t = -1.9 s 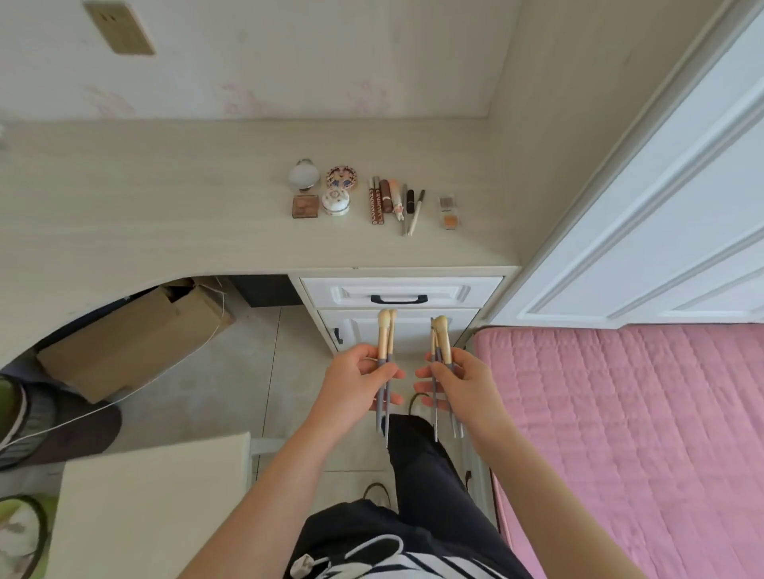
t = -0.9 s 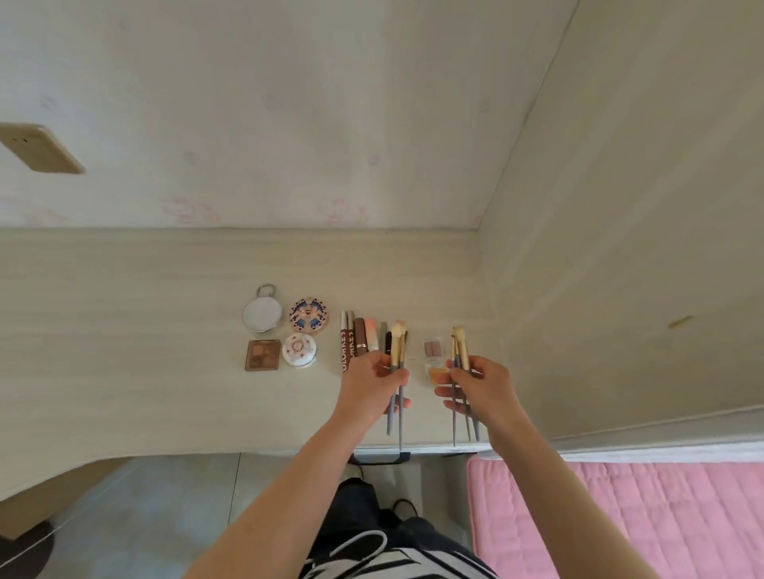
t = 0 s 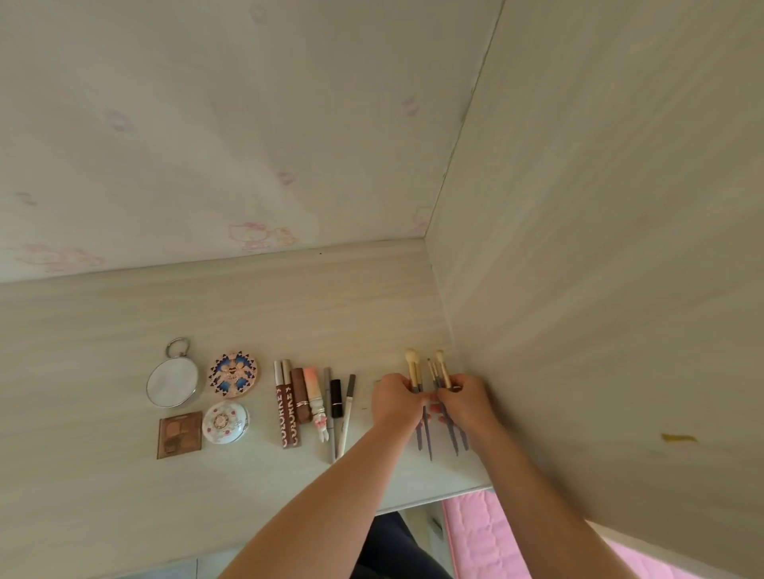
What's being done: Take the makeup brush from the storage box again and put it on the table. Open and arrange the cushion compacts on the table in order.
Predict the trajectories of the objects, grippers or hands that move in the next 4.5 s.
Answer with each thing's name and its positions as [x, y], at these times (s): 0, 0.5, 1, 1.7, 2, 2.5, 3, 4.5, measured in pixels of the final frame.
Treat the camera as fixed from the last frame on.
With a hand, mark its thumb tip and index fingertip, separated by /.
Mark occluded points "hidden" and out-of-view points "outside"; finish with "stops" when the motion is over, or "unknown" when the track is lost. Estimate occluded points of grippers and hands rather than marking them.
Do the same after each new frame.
bunch of thin gray-handled makeup brushes: [446, 401] [445, 388] [438, 398] [433, 388] stops
white and silver cushion compact with ring: [173, 382] [173, 382] [173, 382] [173, 382] [173, 382] [173, 382] [173, 382] [92, 394]
left hand: [426, 396]/[421, 396] [429, 388]/[421, 390] [417, 393]/[415, 395] [344, 385]/[346, 376] [272, 418]/[273, 401] [160, 421]/[158, 402] [148, 383]/[147, 365] [74, 404]/[75, 377]
right hand: [438, 394]/[433, 388] [444, 381]/[442, 382] [450, 394]/[444, 381] [399, 382]/[395, 361] [340, 389]/[333, 366] [227, 403]/[232, 386] [172, 386]/[201, 349] [113, 378]/[119, 366]

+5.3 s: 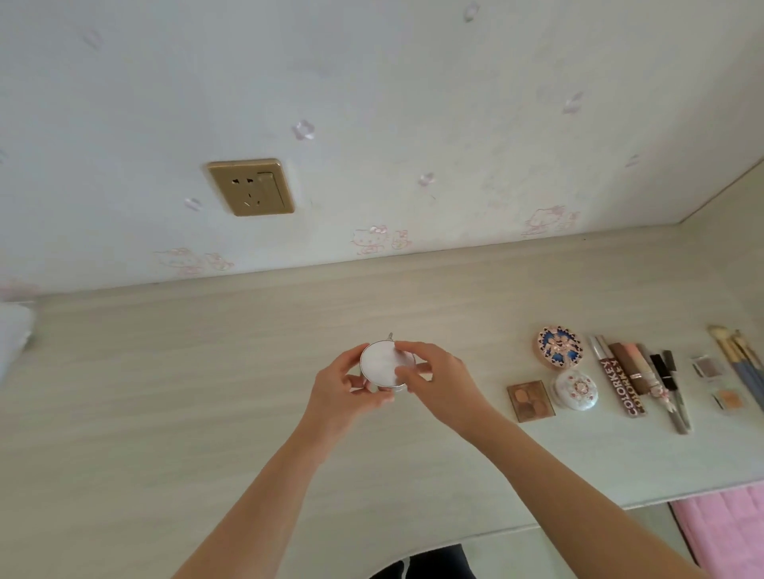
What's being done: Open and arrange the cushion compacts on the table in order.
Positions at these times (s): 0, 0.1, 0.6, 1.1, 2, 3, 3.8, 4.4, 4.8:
white and silver cushion compact with ring: [387, 364] [379, 363] [376, 357] [373, 383] [365, 446] [364, 446] [363, 445] [364, 444] [357, 448]
left hand: [396, 398]/[377, 348] [386, 397]/[371, 347] [381, 390]/[365, 340] [374, 409]/[363, 362] [370, 475]/[346, 405] [371, 470]/[357, 423] [371, 472]/[350, 413] [369, 470]/[343, 404] [364, 469]/[342, 416]
right hand: [400, 367]/[395, 342] [395, 371]/[390, 342] [380, 379]/[379, 339] [378, 404]/[376, 366] [367, 468]/[364, 428] [367, 466]/[356, 423] [362, 473]/[351, 422] [361, 463]/[354, 421] [357, 434]/[345, 417]

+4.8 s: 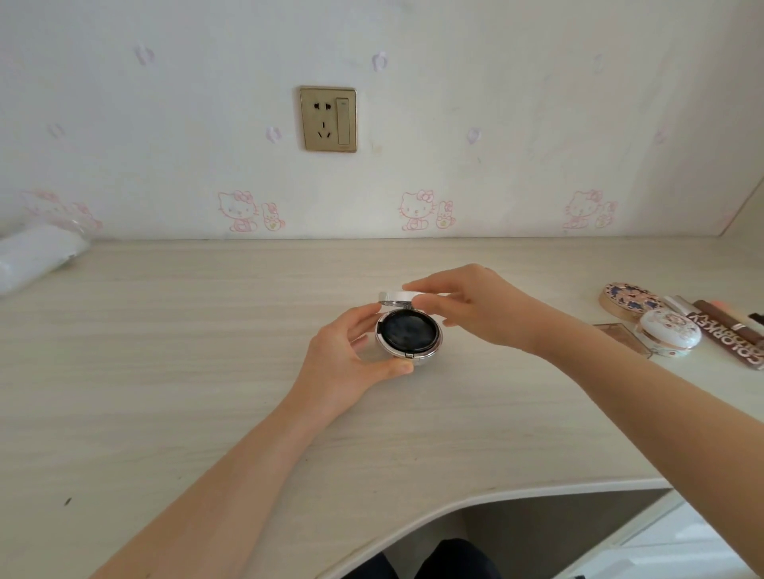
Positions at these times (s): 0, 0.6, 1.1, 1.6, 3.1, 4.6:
white and silver cushion compact with ring: [408, 332] [393, 326] [404, 362] [404, 360] [387, 336] [340, 261]
left hand: [414, 373]/[391, 307] [361, 298]/[392, 309] [375, 340]/[387, 319] [417, 386]/[379, 304] [390, 357]/[389, 318] [334, 277]/[330, 249]
right hand: [413, 297]/[397, 292] [402, 285]/[382, 285] [406, 325]/[388, 323] [409, 317]/[392, 319] [397, 352]/[397, 323] [365, 275]/[370, 247]

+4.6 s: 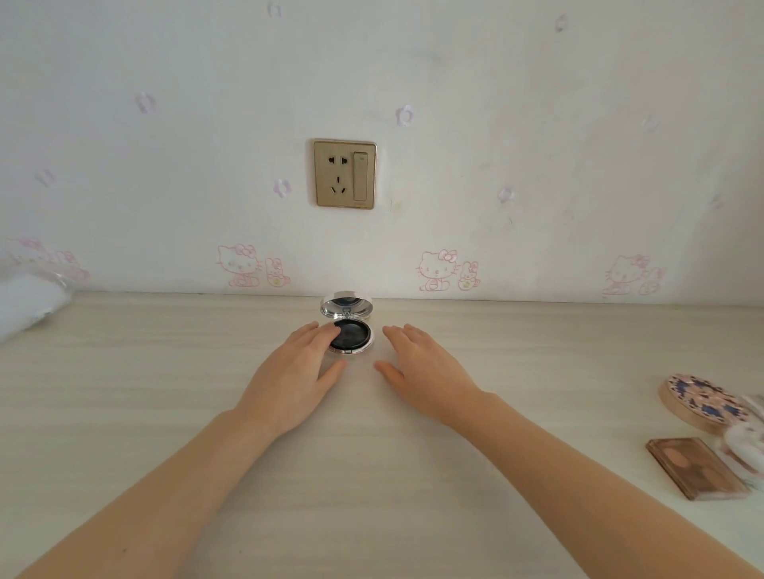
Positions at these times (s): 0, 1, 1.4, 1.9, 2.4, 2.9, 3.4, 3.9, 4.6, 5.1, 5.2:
rose-gold compact with blue pattern: [704, 401] [704, 401] [704, 401] [707, 395] [704, 384] [664, 352] [516, 409] [458, 451] [442, 471] stops
left hand: [341, 356]/[339, 320] [649, 435]/[649, 411] [685, 390]/[650, 370] [704, 405]/[678, 398] [670, 379]/[665, 355] [627, 346]/[624, 315] [482, 401]/[484, 376] [472, 489]/[430, 412] [453, 515]/[415, 409] [449, 517]/[410, 408] [448, 516]/[409, 407]
right hand: [378, 355]/[384, 318] outside/[744, 407] [735, 388]/[739, 384] [723, 384]/[729, 383] [708, 369]/[726, 356] [677, 338]/[679, 314] [556, 434]/[527, 364] [480, 474]/[468, 418] [462, 506]/[454, 437] [451, 512]/[438, 438] [452, 514]/[438, 440]

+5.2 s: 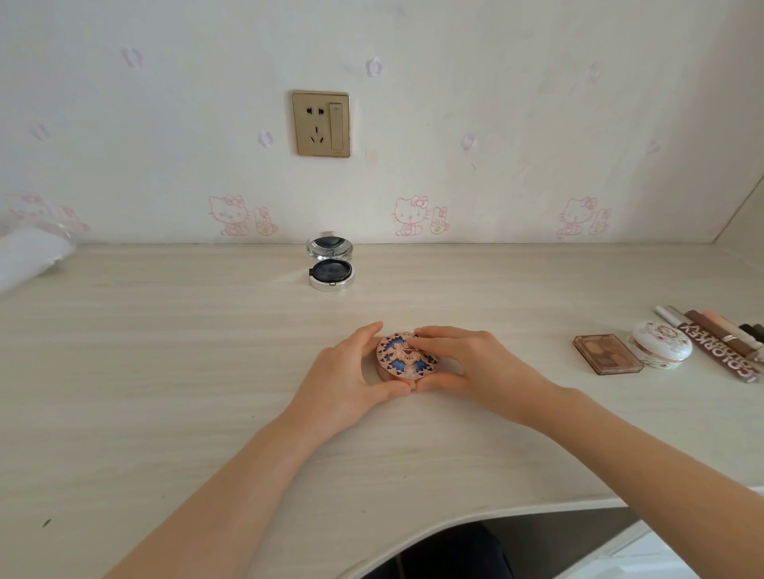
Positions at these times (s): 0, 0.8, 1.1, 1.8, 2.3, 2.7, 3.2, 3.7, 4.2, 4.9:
rose-gold compact with blue pattern: [406, 358] [403, 353] [402, 349] [401, 347] [401, 346] [399, 334] [395, 292] [391, 273] stops
left hand: [412, 389]/[382, 317] [405, 380]/[375, 314] [401, 376]/[366, 307] [400, 370]/[365, 309] [407, 368]/[375, 321] [403, 349]/[395, 319] [392, 311]/[382, 312] [373, 305]/[376, 294] [408, 299]/[409, 279] [592, 334]/[591, 317]
right hand: [414, 384]/[405, 339] [419, 338]/[403, 327] [417, 305]/[402, 309] [428, 317]/[431, 298] [414, 370]/[416, 331] [411, 355]/[412, 329] [403, 307]/[405, 290] [397, 285]/[400, 270] [439, 295]/[441, 272] [671, 335]/[665, 319]

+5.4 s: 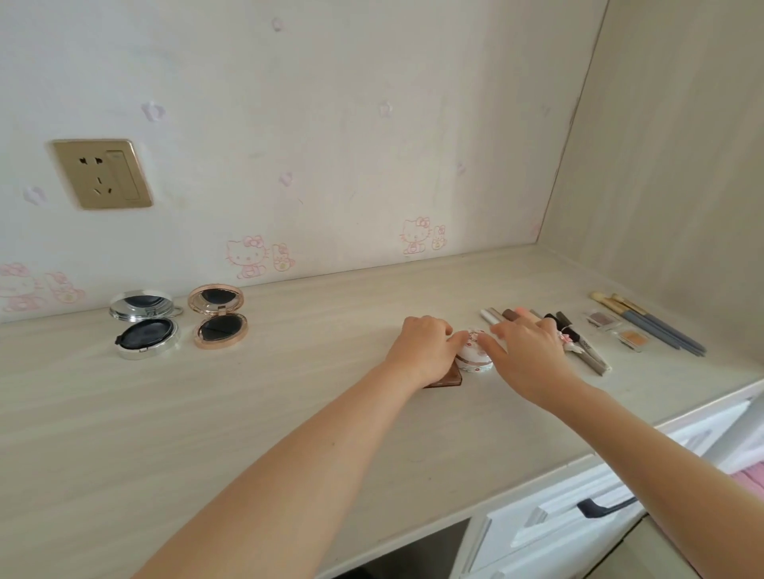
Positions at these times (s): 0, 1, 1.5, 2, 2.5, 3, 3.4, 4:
small white floral compact: [475, 352] [484, 347] [401, 335] [291, 352] [228, 370] [204, 372] [218, 386] [223, 390]
left hand: [463, 328]/[453, 346] [477, 351]/[472, 326] [392, 348]/[380, 317] [286, 381]/[272, 329] [215, 390]/[221, 352] [231, 391]/[204, 349] [232, 397]/[210, 370] [243, 409]/[232, 375]
right hand: [477, 330]/[491, 346] [481, 357]/[501, 328] [414, 324]/[405, 309] [310, 334]/[296, 349] [253, 355]/[255, 368] [214, 367]/[239, 383] [222, 365]/[218, 358] [193, 400]/[214, 357]

